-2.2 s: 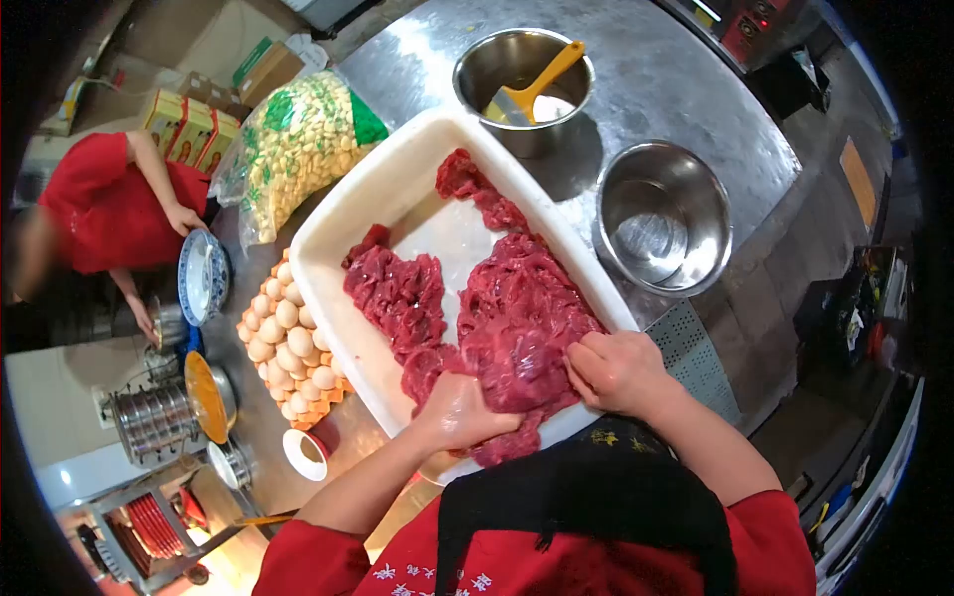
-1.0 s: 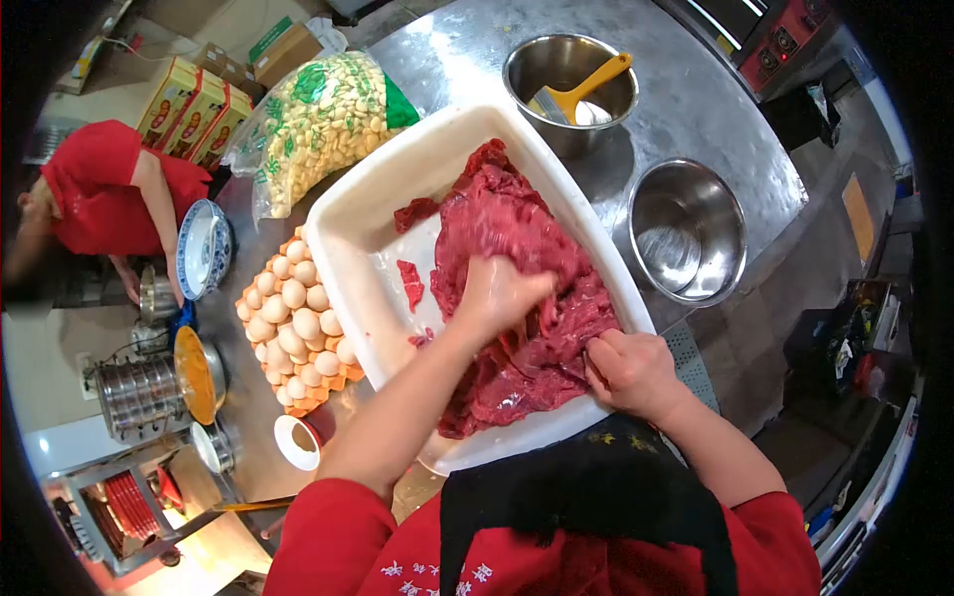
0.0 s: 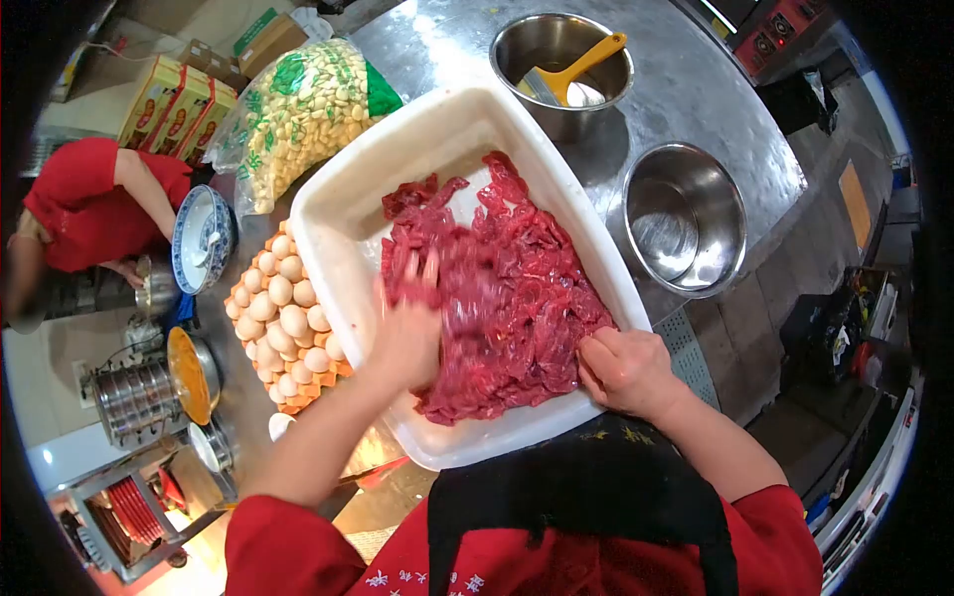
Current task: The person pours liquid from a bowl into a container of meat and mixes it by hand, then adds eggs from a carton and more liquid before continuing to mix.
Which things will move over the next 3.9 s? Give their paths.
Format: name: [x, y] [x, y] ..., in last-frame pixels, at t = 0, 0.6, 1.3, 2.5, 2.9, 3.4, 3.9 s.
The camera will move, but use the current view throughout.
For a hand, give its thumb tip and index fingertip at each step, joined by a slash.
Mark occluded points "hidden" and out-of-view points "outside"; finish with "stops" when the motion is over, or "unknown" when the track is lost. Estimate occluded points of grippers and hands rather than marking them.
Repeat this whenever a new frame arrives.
sliced raw red meat: [495, 295] [499, 281] [488, 287] [484, 287] [498, 288] [467, 293] [397, 335]
left hand: [430, 352]/[436, 317] [490, 293]/[443, 285] [487, 225]/[489, 186] [472, 296]/[442, 260] [513, 287]/[507, 265] [456, 338]/[437, 325] [343, 341]/[334, 269]
right hand: [582, 363]/[596, 361] [582, 360]/[599, 362] [578, 361]/[593, 363] [581, 359]/[596, 360] [582, 358]/[595, 359] [513, 312]/[537, 247] [413, 279]/[378, 235]

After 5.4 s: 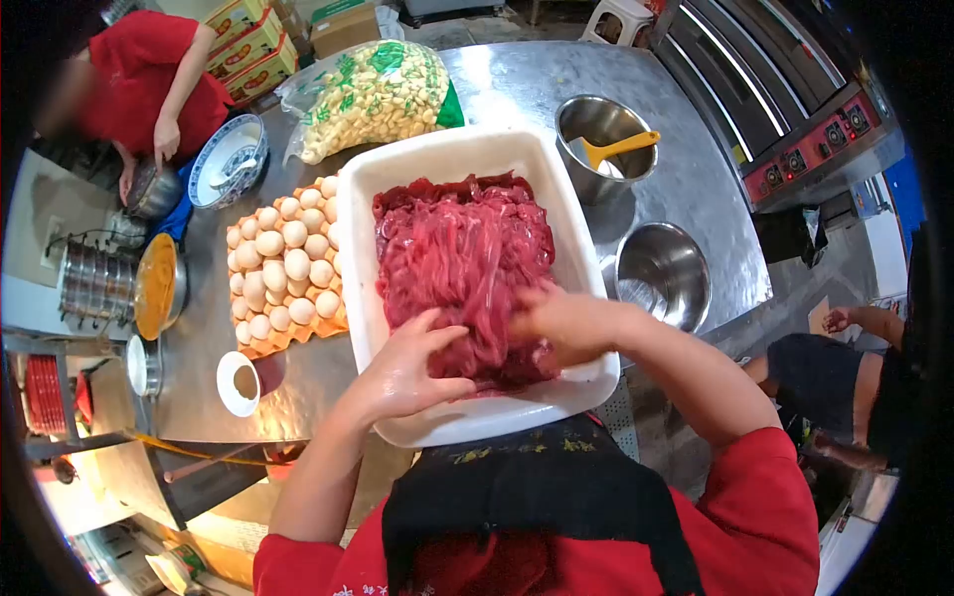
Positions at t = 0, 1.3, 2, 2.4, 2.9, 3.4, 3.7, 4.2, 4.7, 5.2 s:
sliced raw red meat: [467, 276] [479, 277] [500, 290] [499, 298] [499, 298] [479, 259] [487, 285] [474, 243] [464, 276] [430, 283]
steel bowl of water: [660, 279] [660, 279] [649, 282] [688, 263] [571, 175] [693, 276] [682, 283] [684, 264] stops
left hand: [462, 362]/[452, 307] [448, 400]/[453, 348] [468, 267]/[461, 225] [513, 297]/[511, 285] [484, 232]/[508, 227] [538, 379]/[550, 325] [472, 237]/[460, 196] [497, 377]/[467, 330] [426, 343]/[421, 315] [369, 313]/[335, 273]
right hand: [541, 347]/[507, 321] [540, 381]/[529, 349] [681, 316]/[681, 319] [756, 285]/[764, 297] [652, 178]/[669, 195] [738, 297]/[744, 310] [717, 312]/[721, 322] [489, 335]/[455, 312] [441, 280]/[433, 247] [425, 228]/[405, 213]

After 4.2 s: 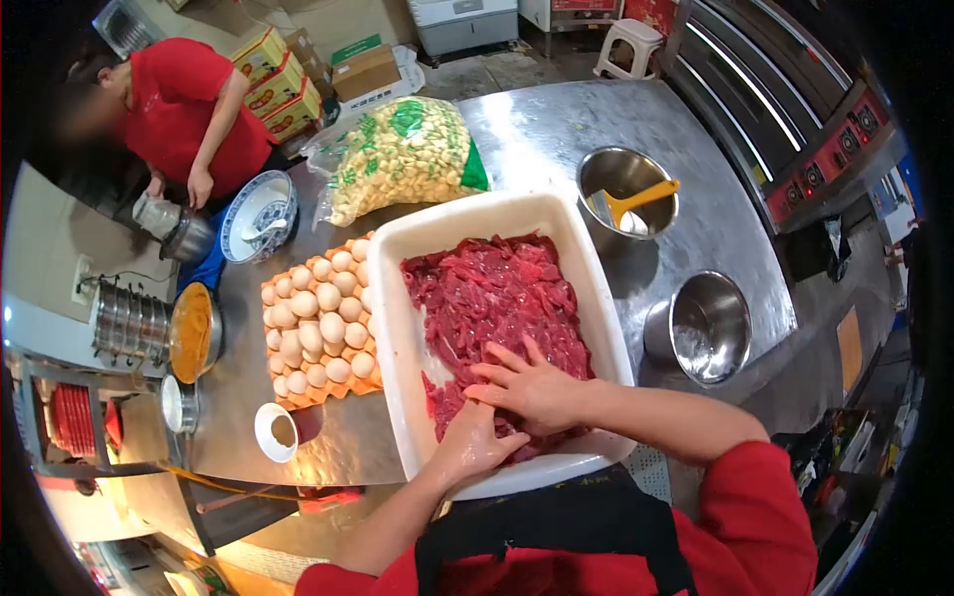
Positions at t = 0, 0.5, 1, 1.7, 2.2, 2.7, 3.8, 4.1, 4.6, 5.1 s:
sliced raw red meat: [498, 328] [491, 350] [459, 357] [475, 369] [446, 381] [476, 366] [483, 363] [460, 371] [460, 337] [460, 358]
left hand: [524, 437]/[496, 393] [457, 407]/[451, 381] [402, 378]/[369, 343] [404, 376]/[370, 343] [404, 377]/[367, 342] [405, 378]/[372, 341] [402, 372]/[373, 342] stops
right hand: [516, 400]/[484, 379] [471, 345]/[462, 311] [454, 294]/[434, 280] [537, 330]/[526, 292] [433, 395]/[438, 360] [527, 299]/[512, 257] [536, 332]/[553, 291] [497, 370]/[498, 383] [484, 252]/[495, 248] [477, 424]/[473, 392]

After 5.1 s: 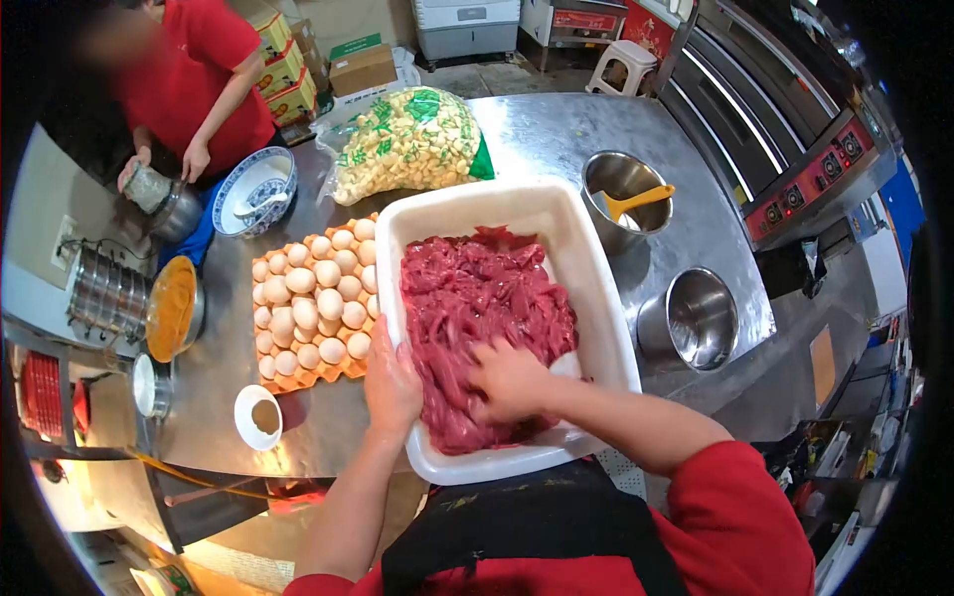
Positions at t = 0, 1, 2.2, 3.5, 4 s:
sliced raw red meat: [480, 328] [493, 331] [502, 332] [493, 321] [495, 326]
right hand: [482, 405]/[477, 374] [491, 413]/[469, 382] [518, 364]/[509, 355] [460, 345]/[476, 312] [485, 250]/[495, 228]

